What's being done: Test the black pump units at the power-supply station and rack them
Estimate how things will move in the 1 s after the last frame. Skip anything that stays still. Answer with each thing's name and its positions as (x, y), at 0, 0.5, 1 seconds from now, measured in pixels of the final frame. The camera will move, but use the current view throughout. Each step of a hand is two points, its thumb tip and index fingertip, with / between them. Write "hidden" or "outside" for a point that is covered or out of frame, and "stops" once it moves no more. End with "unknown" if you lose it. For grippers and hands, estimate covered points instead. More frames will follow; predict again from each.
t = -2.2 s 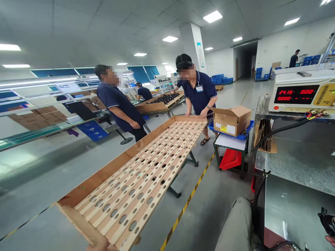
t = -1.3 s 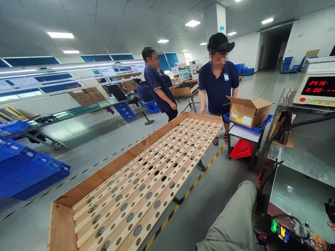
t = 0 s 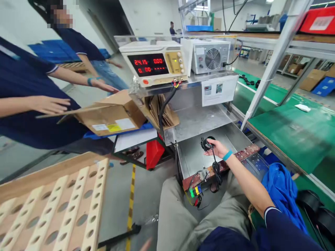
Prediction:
black pump with cable: (208, 144) (217, 138) (224, 143)
right hand: (207, 140)/(206, 144) (221, 135)/(212, 137) (220, 141)/(220, 138)

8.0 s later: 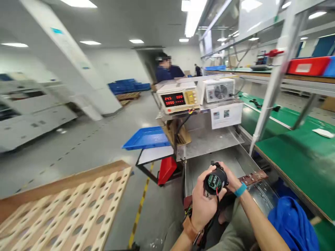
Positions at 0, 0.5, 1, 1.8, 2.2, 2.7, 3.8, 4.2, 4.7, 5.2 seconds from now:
black pump with cable: (214, 183) (205, 175) (205, 161) (207, 167) (209, 170) (209, 168) (210, 170) (210, 169) (209, 167) (210, 162)
black pump head cover: (216, 166) (208, 167) (199, 161) hidden hidden hidden hidden hidden hidden hidden
left hand: (225, 189)/(213, 170) (206, 180)/(204, 165) (226, 204)/(229, 196) (202, 175)/(201, 176) (206, 174)/(205, 180) (206, 175)/(205, 181) (205, 177)/(204, 183) (206, 177)/(205, 182) (203, 168)/(202, 168) (214, 166)/(207, 161)
right hand: (219, 161)/(213, 163) (206, 169)/(205, 164) (204, 157)/(203, 157) (208, 167)/(208, 166) (208, 171)/(210, 169) (208, 167)/(209, 167) (209, 171)/(211, 169) (210, 170)/(211, 168) (208, 166)/(209, 166) (212, 156)/(206, 162)

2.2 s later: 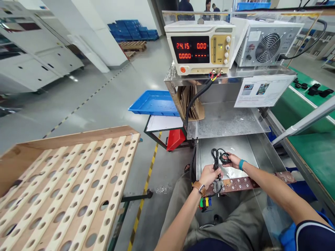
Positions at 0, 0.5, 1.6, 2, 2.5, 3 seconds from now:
black pump with cable: (225, 158) (225, 157) (226, 158) (226, 157) (225, 155) (227, 150)
left hand: (224, 168)/(220, 172) (224, 169)/(220, 173) (223, 170)/(219, 173) (224, 170)/(220, 173) (219, 156)/(218, 156) (231, 156)/(224, 149)
right hand: (222, 158)/(223, 155) (223, 154)/(223, 153) (223, 156)/(224, 154) (223, 156)/(224, 154) (223, 152)/(224, 152) (231, 143)/(222, 149)

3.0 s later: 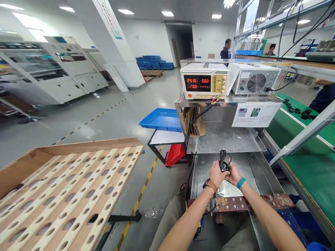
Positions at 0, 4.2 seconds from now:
right hand: (228, 159)/(219, 164) (209, 182)/(218, 175)

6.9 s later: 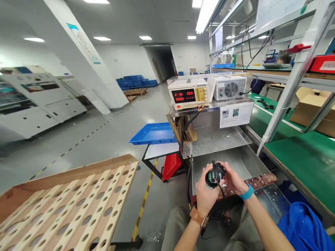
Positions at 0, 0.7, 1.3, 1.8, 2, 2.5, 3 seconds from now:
black pump with cable: (213, 178) (218, 169) (219, 161) (216, 166) stops
black pump head cover: (219, 169) (221, 164) (215, 161) hidden hidden hidden hidden
left hand: (221, 180)/(213, 168) (217, 175)/(217, 162) (234, 207)/(236, 207) (212, 169)/(209, 169) (212, 169)/(209, 170) (214, 172)/(210, 173) (214, 173)/(210, 174)
right hand: (225, 162)/(217, 164) (214, 168)/(216, 160) (217, 159)/(218, 159) (216, 168)/(216, 165) stops

